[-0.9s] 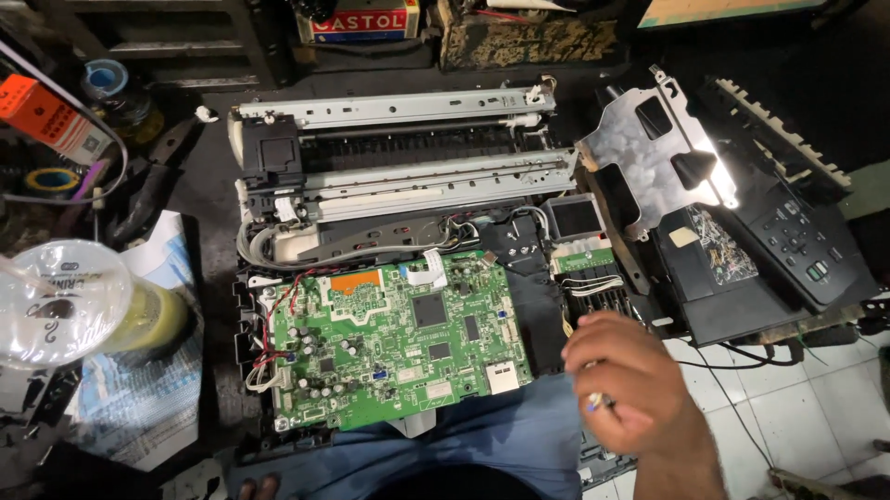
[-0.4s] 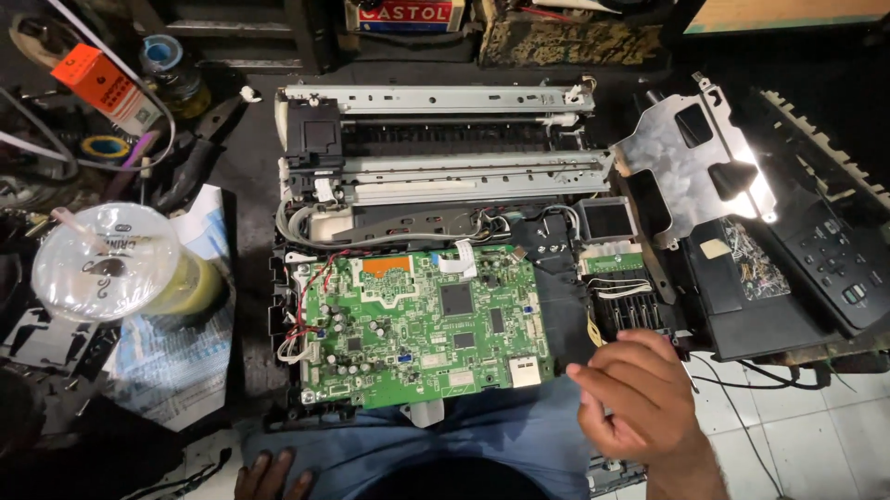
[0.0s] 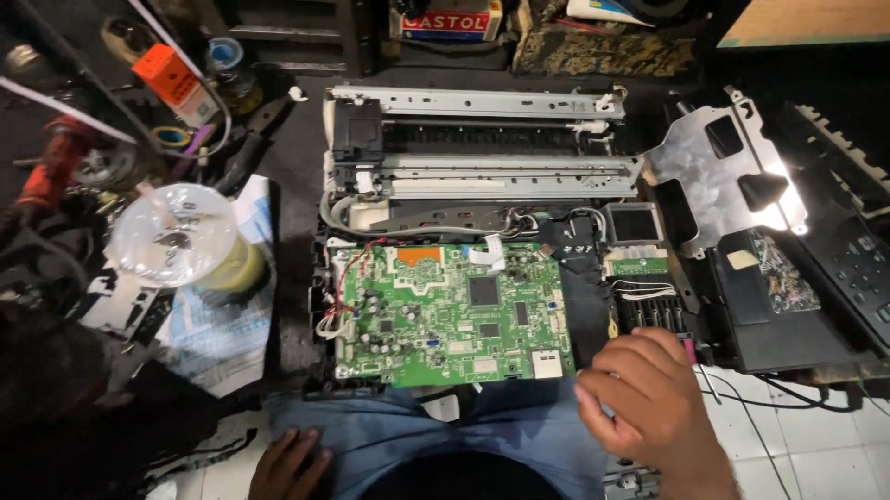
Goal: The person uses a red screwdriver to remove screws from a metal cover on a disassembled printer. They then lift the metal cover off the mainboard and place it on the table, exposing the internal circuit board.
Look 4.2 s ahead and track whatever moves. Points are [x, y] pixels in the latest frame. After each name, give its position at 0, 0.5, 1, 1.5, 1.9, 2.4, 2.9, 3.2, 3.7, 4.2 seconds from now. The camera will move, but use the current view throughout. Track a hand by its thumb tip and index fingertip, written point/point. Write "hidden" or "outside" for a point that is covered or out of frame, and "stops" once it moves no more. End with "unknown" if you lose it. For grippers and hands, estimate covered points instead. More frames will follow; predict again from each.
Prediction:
left hand: [319, 478]/[329, 453] [331, 367]/[305, 328] [344, 304]/[325, 285] [334, 296]/[324, 289] [351, 367]/[318, 345] [380, 386]/[336, 346] [388, 393]/[336, 344] [381, 395]/[334, 346] [337, 381]/[326, 338] [340, 377]/[328, 338]
right hand: [581, 383]/[586, 392] [566, 383]/[577, 360] [569, 380]/[571, 385] [547, 390]/[557, 346] [552, 384]/[559, 356] [550, 383]/[555, 351] [552, 394]/[561, 343] [757, 357]/[769, 347] [672, 371]/[689, 321] [658, 366]/[668, 324]

